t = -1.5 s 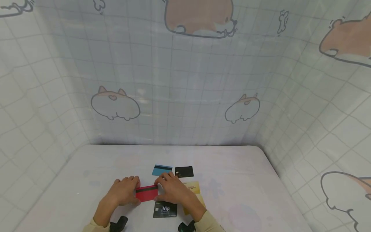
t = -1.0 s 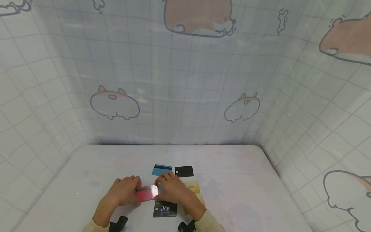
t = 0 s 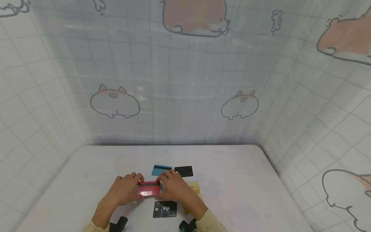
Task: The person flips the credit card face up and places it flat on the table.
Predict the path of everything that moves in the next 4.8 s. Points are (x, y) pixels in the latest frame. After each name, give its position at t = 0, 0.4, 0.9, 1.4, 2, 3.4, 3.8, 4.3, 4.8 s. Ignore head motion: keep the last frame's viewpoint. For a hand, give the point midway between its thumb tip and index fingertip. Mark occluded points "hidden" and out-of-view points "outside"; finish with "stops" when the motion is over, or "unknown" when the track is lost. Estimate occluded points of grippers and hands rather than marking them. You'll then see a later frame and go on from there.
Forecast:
red and white credit card: (148, 189) (150, 186) (151, 184) (150, 184) (151, 181) (158, 179) stops
left hand: (136, 193) (136, 191) (136, 191) (136, 191) (141, 188) (146, 179) (147, 182) (146, 183) (145, 184)
right hand: (150, 191) (151, 187) (152, 183) (150, 185) (147, 181) (147, 180) (146, 181) stops

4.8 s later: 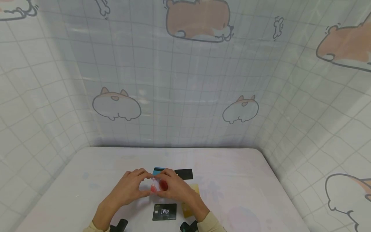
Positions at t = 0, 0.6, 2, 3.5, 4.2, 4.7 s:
left hand: (147, 188) (144, 189) (142, 195) (141, 194) (140, 179) (142, 174)
right hand: (148, 187) (150, 188) (152, 194) (150, 194) (157, 175) (161, 171)

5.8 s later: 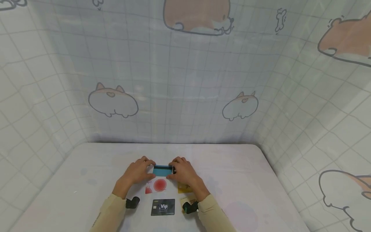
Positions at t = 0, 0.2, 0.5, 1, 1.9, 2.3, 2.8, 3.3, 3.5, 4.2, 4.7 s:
right hand: (162, 172) (162, 173) (163, 173) (162, 176) (161, 177) (162, 175) (163, 175) (160, 173) (159, 173) (156, 172) (156, 168)

